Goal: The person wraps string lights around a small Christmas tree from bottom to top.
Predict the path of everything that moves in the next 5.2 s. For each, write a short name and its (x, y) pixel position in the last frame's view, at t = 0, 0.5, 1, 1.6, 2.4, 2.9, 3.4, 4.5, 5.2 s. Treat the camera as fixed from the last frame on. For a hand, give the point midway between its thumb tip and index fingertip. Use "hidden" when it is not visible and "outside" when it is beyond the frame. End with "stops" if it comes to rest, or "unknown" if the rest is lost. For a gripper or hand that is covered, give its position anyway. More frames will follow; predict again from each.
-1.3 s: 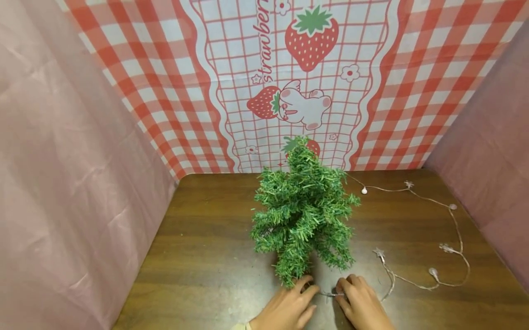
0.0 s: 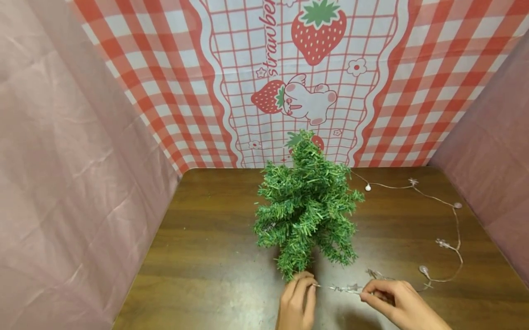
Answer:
string lights with clear bulbs and snowflakes: (422, 272) (399, 259) (398, 236) (396, 234) (406, 248) (419, 258) hidden (365, 179) (367, 186)
left hand: (319, 281) (325, 273) (326, 282) (288, 283) (245, 218) (248, 195) (253, 177) (285, 138) (305, 113)
right hand: (365, 295) (371, 264) (377, 239) (383, 232) (390, 240) (419, 248) unknown

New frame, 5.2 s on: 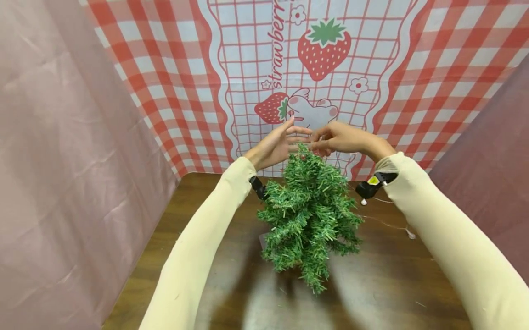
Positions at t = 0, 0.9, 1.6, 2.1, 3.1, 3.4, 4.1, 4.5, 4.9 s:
string lights with clear bulbs and snowflakes: (364, 200) (357, 191) (328, 146) (324, 131) (328, 133) (327, 115) (341, 118) (312, 169) (313, 207)
small green Christmas tree: (310, 214) (305, 205) (304, 204) (304, 204) (295, 196) (294, 195) (289, 193) (284, 192) (283, 193)
left hand: (307, 126) (286, 90) (309, 117) (277, 115) (245, 154) (234, 140) (211, 156) (208, 179) (224, 196)
right hand: (317, 149) (322, 138) (316, 123) (347, 139) (391, 126) (389, 106) (381, 114) (364, 166) unknown

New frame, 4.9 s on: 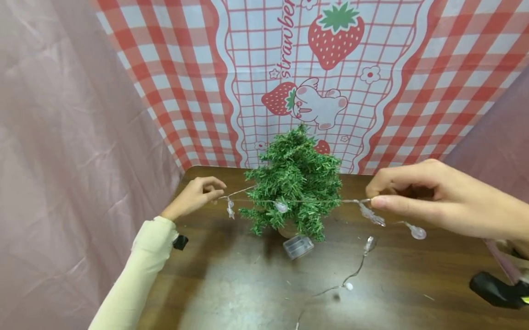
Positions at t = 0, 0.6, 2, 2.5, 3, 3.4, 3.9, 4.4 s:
string lights with clear bulbs and snowflakes: (322, 201) (338, 243) (354, 245) (372, 225) (406, 214) (411, 212) (397, 209) (393, 180)
left hand: (231, 190) (239, 214) (235, 210) (255, 217) (269, 224) (256, 213) (248, 169) (261, 137)

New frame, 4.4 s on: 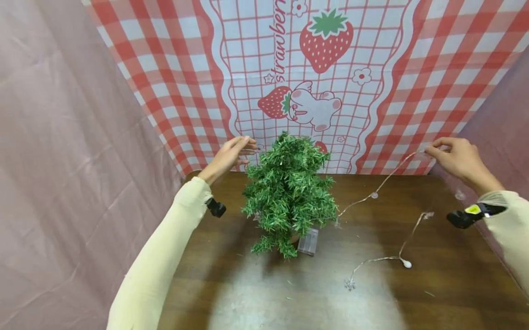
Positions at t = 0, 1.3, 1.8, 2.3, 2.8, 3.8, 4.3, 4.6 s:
string lights with clear bulbs and snowflakes: (388, 179) (317, 121) (298, 117) (291, 105) (296, 111) (294, 114) (286, 118) (277, 127)
left hand: (257, 140) (285, 105) (296, 117) (278, 103) (271, 107) (243, 119) (232, 129) (227, 137)
right hand: (427, 149) (315, 108) (299, 115) (312, 116) (320, 119) (348, 116) (350, 113) (340, 110)

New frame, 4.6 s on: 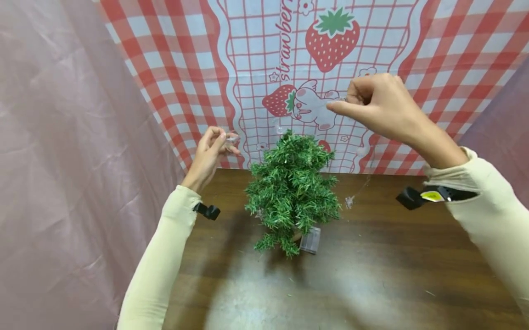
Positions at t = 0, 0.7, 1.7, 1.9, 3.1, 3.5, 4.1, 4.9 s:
string lights with clear bulbs and snowflakes: (283, 126) (260, 173) (301, 218) (317, 226) (393, 229) (409, 220) (398, 212) (391, 206)
left hand: (232, 135) (222, 172) (238, 212) (247, 219) (310, 246) (336, 240) (335, 260) (252, 196)
right hand: (347, 110) (311, 168) (385, 225) (409, 232) unknown

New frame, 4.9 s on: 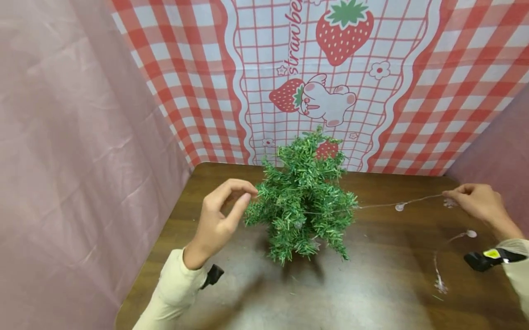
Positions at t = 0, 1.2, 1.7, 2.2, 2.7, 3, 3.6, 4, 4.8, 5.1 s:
string lights with clear bulbs and snowflakes: (400, 206) (369, 164) (354, 134) (328, 128) (304, 128) (304, 132) (307, 134) (323, 134) (331, 124) (321, 121)
left hand: (259, 195) (252, 152) (261, 136) (291, 115) (306, 115) (306, 132) (288, 133) (282, 137) (277, 134) (268, 129)
right hand: (451, 194) (386, 152) (357, 125) (329, 122) (314, 130) (314, 133) (336, 141) (366, 139) (382, 120) (375, 107)

